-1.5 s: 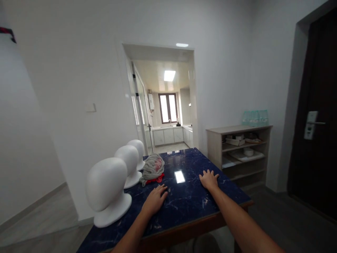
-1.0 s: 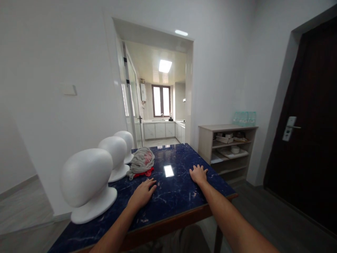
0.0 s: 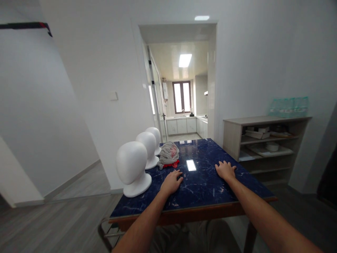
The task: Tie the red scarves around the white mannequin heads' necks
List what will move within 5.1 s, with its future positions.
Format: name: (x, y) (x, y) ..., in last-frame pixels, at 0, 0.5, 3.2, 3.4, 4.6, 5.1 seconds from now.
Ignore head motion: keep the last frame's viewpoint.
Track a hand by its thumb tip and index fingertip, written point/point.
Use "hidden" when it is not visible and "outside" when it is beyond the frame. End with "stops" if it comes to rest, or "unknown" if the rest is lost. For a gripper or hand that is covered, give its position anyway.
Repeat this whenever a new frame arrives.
white foam mannequin head: (133, 167) (133, 167) (189, 157) stops
left hand: (183, 178)/(183, 173) (183, 178)/(183, 173) (194, 173)/(186, 163) (195, 174)/(186, 163) (172, 164)/(172, 163) unknown

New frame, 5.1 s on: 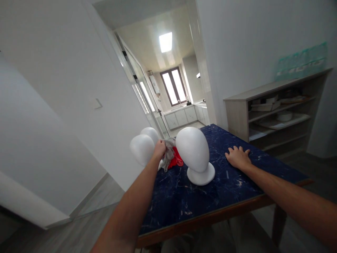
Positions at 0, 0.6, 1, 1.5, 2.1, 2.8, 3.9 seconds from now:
gray scarf: (171, 158) (174, 174) (172, 172) (161, 172) (164, 178) (159, 179) (146, 222)
right hand: (227, 152)/(229, 152) (227, 152)/(229, 152) (227, 153)/(230, 152) (227, 152)/(230, 152) (227, 152)/(230, 152) (227, 152)/(229, 152) (146, 224)/(137, 222)

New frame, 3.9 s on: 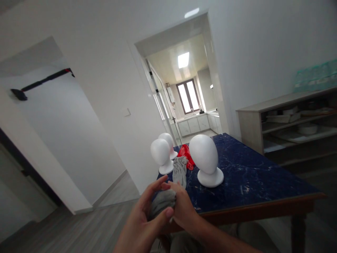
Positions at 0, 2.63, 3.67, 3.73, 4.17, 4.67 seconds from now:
gray scarf: (171, 191) (231, 172) stops
left hand: (171, 210)/(164, 180) (209, 182)/(202, 175) (220, 191)/(224, 188) (220, 192)/(225, 188) (216, 186)/(219, 185) (204, 175)/(220, 175)
right hand: (164, 206)/(158, 203) (218, 161)/(217, 161) (214, 179)/(216, 184) (214, 179)/(217, 184) (215, 186)/(215, 183) (216, 184)/(217, 172)

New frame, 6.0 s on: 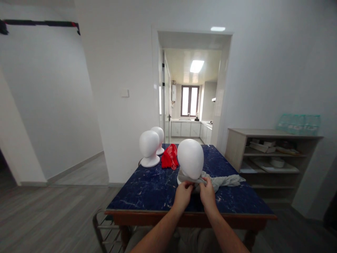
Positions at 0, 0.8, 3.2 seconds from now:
left hand: (193, 185)/(195, 185) (195, 183)/(192, 180) (195, 192)/(188, 168)
right hand: (201, 182)/(201, 179) (202, 183)/(200, 181) (226, 186)/(222, 182)

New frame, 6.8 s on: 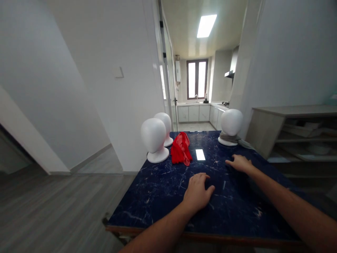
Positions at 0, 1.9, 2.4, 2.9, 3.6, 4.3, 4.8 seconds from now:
white foam mannequin head: (154, 139) (214, 157) stops
bright red scarf: (177, 152) (177, 152) (177, 152) (179, 150) (170, 162) (169, 155) hidden
left hand: (213, 187)/(211, 178) (219, 178)/(208, 162) (187, 171)/(182, 164) (176, 158)/(175, 161) (171, 163)/(163, 168) (170, 164)/(164, 155) unknown
right hand: (226, 160)/(231, 158) (219, 165)/(216, 169) (220, 163)/(218, 167) stops

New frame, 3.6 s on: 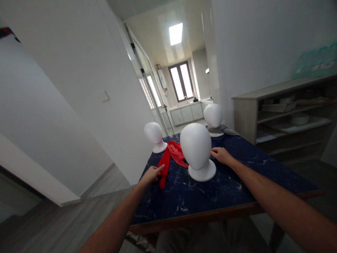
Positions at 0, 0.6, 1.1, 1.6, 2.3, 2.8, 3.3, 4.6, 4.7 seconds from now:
bright red scarf: (165, 164) (164, 158) hidden hidden (149, 179) (138, 165) (142, 165) (194, 120) (195, 121)
left hand: (165, 165)/(160, 171) (166, 166)/(159, 159) unknown
right hand: (211, 152)/(211, 157) (210, 153)/(210, 157) (210, 153)/(210, 157) (210, 152)/(210, 156) (226, 161)/(224, 164) (172, 179)/(169, 166) (150, 183)/(151, 179) (225, 108)/(228, 115) (220, 112)/(224, 117)

